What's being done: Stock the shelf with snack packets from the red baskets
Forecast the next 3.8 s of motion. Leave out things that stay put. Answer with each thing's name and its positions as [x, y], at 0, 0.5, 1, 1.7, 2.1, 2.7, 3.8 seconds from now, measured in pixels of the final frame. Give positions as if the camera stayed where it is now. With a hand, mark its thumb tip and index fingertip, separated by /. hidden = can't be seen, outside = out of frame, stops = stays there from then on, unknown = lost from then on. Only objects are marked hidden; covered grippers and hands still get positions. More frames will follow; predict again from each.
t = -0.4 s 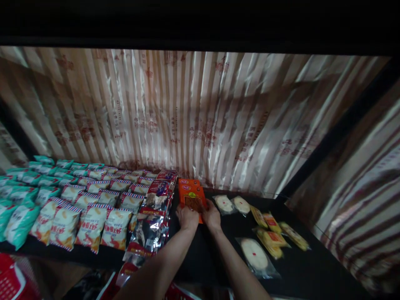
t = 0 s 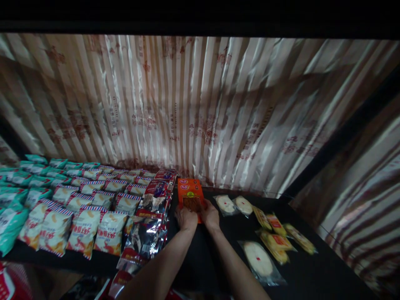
left hand: [190, 213]/[189, 211] [190, 212]/[189, 210] [191, 213]/[189, 210] [196, 216]/[191, 210] [203, 230]/[196, 215] [204, 233]/[196, 219] [206, 232]/[197, 218]
right hand: [203, 203]/[203, 200] [202, 205]/[202, 202] [201, 206]/[200, 204] [204, 210]/[203, 205] [195, 199]/[194, 191] [186, 194]/[190, 187] [189, 195]/[194, 190]

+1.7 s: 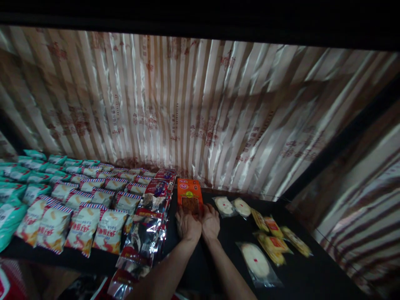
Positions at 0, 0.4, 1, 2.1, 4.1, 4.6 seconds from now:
left hand: [195, 216]/[190, 211] [201, 231]/[195, 216] [203, 234]/[195, 219] [205, 233]/[196, 219] unknown
right hand: [203, 211]/[202, 206] [195, 200]/[194, 192] [185, 195]/[189, 188] [188, 196]/[194, 191] unknown

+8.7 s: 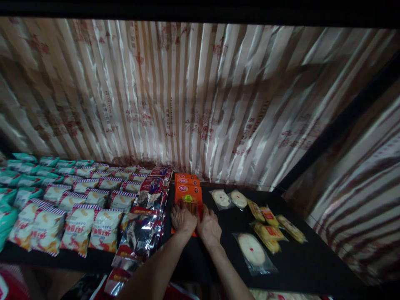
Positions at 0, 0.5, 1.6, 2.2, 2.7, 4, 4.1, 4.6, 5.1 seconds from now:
orange snack stick packet: [189, 210] [191, 212] [192, 211] [191, 211] [193, 212] [191, 214] [192, 215] [199, 218] [192, 212]
left hand: [192, 212]/[181, 202] [186, 205]/[177, 197] [183, 203]/[177, 199] [182, 202]/[176, 199] [182, 202]/[172, 197] [180, 204]/[176, 202] [178, 204]/[177, 204] [182, 202]/[182, 202] [182, 201]/[175, 194]
right hand: [199, 211]/[201, 205] [199, 196]/[200, 190] [200, 195]/[199, 191] [199, 193]/[198, 191] [201, 195]/[198, 193] [200, 195]/[200, 194] [201, 195]/[201, 195] [208, 195]/[207, 195] [200, 193]/[200, 195]

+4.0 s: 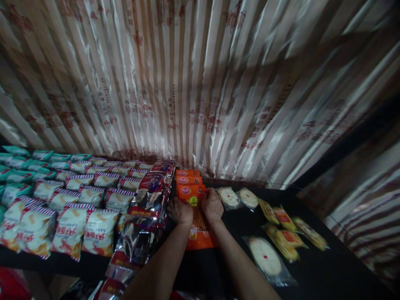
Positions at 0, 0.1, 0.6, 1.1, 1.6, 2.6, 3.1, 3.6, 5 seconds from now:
orange snack stick packet: [196, 215] [197, 216] [205, 220] [197, 213] [197, 210] [195, 211] stops
left hand: [183, 203]/[180, 201] [182, 203]/[181, 203] [187, 202]/[186, 202] [186, 201]/[178, 193] [187, 201]/[182, 194] [187, 202]/[179, 194] [188, 203]/[180, 195] [188, 204]/[180, 196] [193, 205]/[183, 194]
right hand: [206, 194]/[206, 193] [207, 194]/[207, 193] [215, 195]/[214, 194] [206, 192]/[206, 193] [206, 190]/[206, 192] [202, 189]/[203, 185] [202, 189]/[203, 186] [203, 192]/[205, 187] [209, 195]/[208, 189]

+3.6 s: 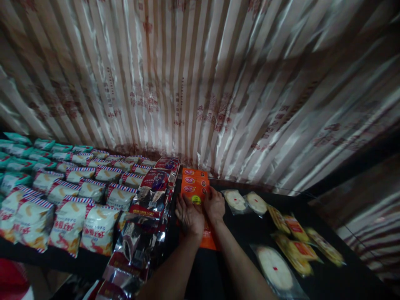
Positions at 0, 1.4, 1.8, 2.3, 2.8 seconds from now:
left hand: [192, 204]/[184, 195] [197, 206]/[187, 193] [198, 213]/[190, 199] stops
right hand: [209, 192]/[210, 188] [215, 196]/[213, 190] [214, 206]/[212, 198] [211, 208]/[211, 200] [211, 209]/[209, 201]

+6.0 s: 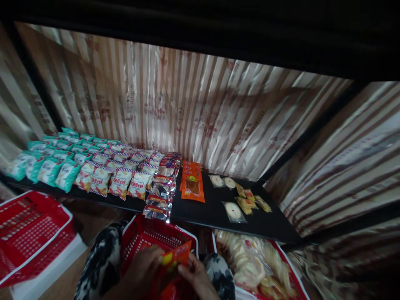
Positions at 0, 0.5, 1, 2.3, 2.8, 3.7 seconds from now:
orange snack stick packet: [175, 271] [190, 253] [206, 223] [197, 197] [195, 191] [194, 192]
left hand: [164, 256]/[166, 269] [176, 223]/[177, 206] [213, 242]/[204, 222] [190, 197]/[186, 187] [191, 192]/[189, 186] [189, 194]/[188, 187]
right hand: [181, 269]/[175, 257] [199, 252]/[191, 251] [203, 240]/[202, 226] [204, 198]/[205, 192] [203, 192]/[204, 189] [201, 194]/[201, 191]

